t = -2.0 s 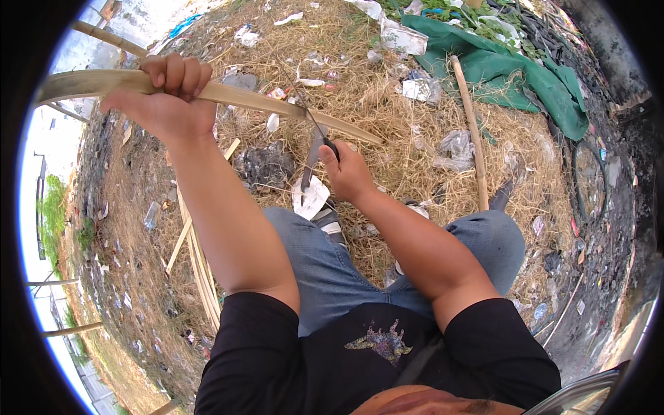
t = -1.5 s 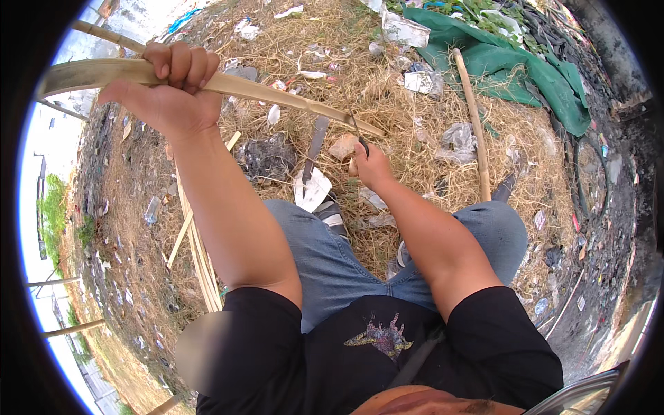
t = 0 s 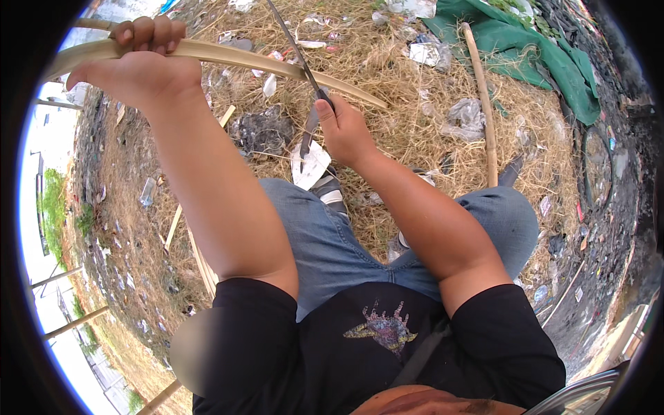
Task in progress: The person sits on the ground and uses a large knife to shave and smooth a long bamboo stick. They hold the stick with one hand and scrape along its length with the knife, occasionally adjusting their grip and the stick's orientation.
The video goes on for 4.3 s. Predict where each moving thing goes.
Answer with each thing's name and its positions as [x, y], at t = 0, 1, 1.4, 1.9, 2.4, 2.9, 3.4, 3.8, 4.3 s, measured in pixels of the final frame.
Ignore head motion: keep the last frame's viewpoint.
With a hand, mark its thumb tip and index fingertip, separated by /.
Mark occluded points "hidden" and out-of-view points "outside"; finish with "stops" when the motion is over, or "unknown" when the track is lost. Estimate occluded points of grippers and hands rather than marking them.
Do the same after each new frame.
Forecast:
black-handled knife: [301, 60] [313, 80] [317, 78] [378, 86] [474, 44] [505, 79] [506, 58] [492, 50] [488, 47]
long split bamboo strip: [228, 55] [234, 63] [235, 60] [223, 59] [159, 58] [322, 55] stops
long split bamboo strip: hidden hidden hidden hidden [202, 187] [224, 170] [235, 181] [239, 186] [237, 192]
right hand: [320, 106]/[326, 118] [333, 121]/[335, 133] [331, 125]/[335, 135] [373, 107]/[369, 123] [493, 61]/[490, 86] [519, 93]/[511, 112] [518, 69]/[509, 87] [505, 61]/[499, 81] [501, 56]/[494, 76]

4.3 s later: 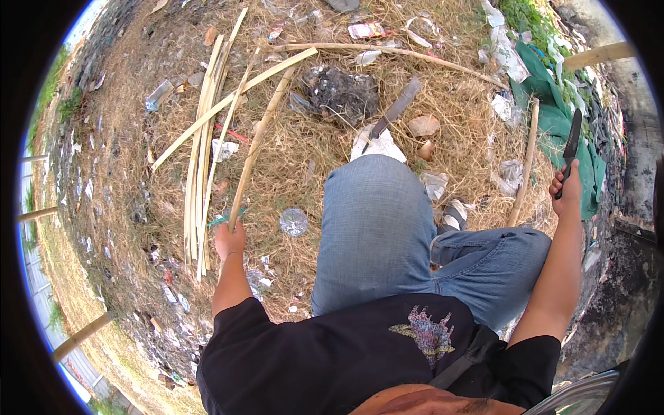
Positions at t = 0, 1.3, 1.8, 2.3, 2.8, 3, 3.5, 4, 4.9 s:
black-handled knife: [572, 148] [518, 71] [513, 97] [559, 96] [542, 107] [503, 86] [477, 110] [482, 99] [477, 92]
long split bamboo strip: [258, 137] [407, 53] [427, 103] [490, 69] [501, 49] [488, 46] [480, 48] [473, 46] [488, 55]
left hand: [240, 221]/[230, 227] [304, 126]/[291, 144] [505, 131]/[480, 98] unknown
right hand: [576, 159]/[564, 168] [520, 127]/[523, 132] [507, 156]/[516, 151] [534, 156]/[537, 147] [542, 133]/[530, 145] [512, 127]/[494, 131] [475, 134]/[458, 146] [485, 125]/[466, 136] [474, 130]/[457, 136]

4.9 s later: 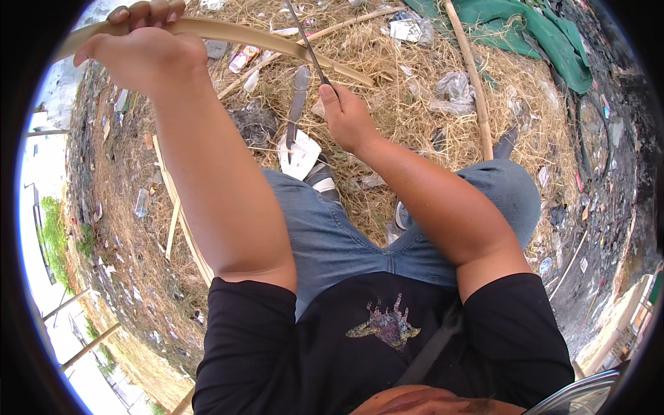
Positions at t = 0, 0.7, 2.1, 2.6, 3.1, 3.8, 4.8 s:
black-handled knife: [310, 52] [310, 74] [291, 77] [327, 88] [332, 78] [304, 68] [303, 60]
long split bamboo strip: [244, 35] [236, 51] [227, 57] [231, 54] [244, 39] [235, 55] [239, 45]
left hand: [79, 64]/[126, 23] [80, 96]/[119, 50] [79, 108]/[113, 66] [81, 100]/[119, 56] [89, 72]/[130, 30] [85, 99]/[121, 53] [84, 85]/[127, 35]
right hand: [330, 89]/[330, 103] [319, 101]/[323, 112] [309, 114]/[319, 122] [324, 108]/[331, 121] [339, 108]/[342, 121] [324, 106]/[324, 121] [315, 99]/[315, 110]

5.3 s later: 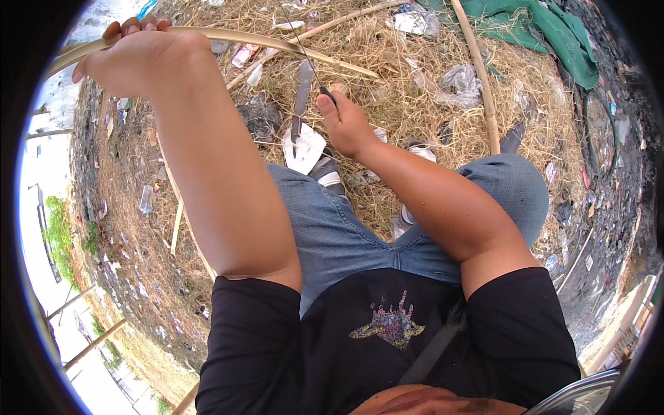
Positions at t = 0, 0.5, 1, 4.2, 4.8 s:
black-handled knife: [308, 62] [318, 41] [338, 50] [285, 19] outside
long split bamboo strip: [244, 36] [243, 28] [232, 34] [200, 82] outside
right hand: [325, 100]/[330, 107] [334, 73]/[329, 87] [347, 73]/[342, 95] [269, 82]/[290, 68] outside

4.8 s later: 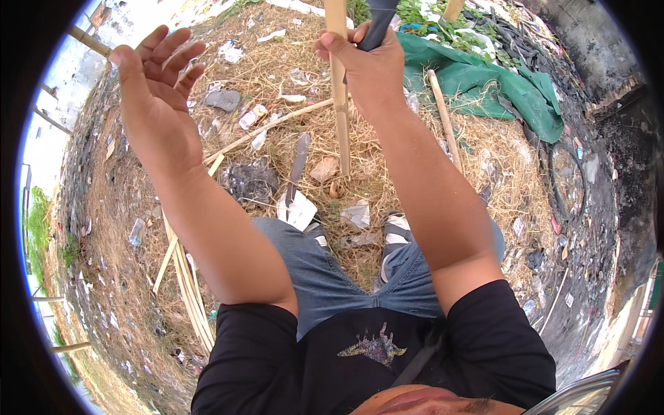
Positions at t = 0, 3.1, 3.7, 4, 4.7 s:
black-handled knife: [381, 12] [330, 114] [281, 145] [286, 160] [292, 150]
long split bamboo strip: [337, 52] hidden [223, 132] [239, 135] [245, 137]
right hand: [326, 39]/[355, 41] [330, 127]/[328, 140] [296, 173]/[298, 188] [298, 184]/[298, 197] [301, 180]/[304, 193]

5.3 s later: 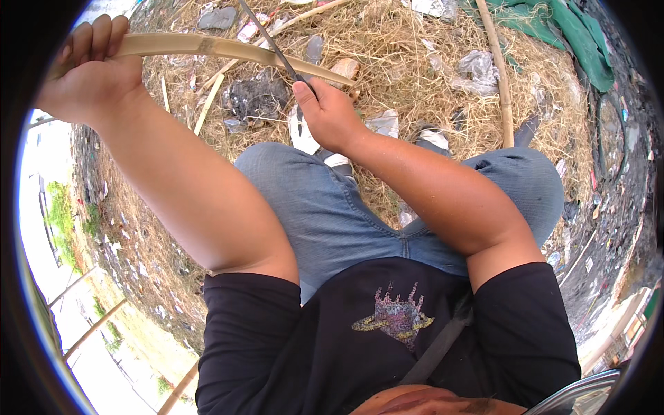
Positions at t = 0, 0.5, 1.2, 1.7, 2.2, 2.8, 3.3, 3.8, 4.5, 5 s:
black-handled knife: [277, 50] [299, 57] [302, 58] [334, 85] [347, 78] outside outside hidden [612, 61] [609, 65]
long split bamboo strip: [205, 46] [209, 40] [213, 39] hidden hidden outside outside hidden outside outside
right hand: [301, 86]/[304, 100] [315, 89]/[318, 105] [319, 91]/[325, 106] [337, 102]/[345, 116] [349, 97]/[353, 113] [309, 38]/[346, 13] [371, 10]/[408, 4] outside/[581, 18] [598, 22]/[590, 17] [597, 24]/[589, 19]

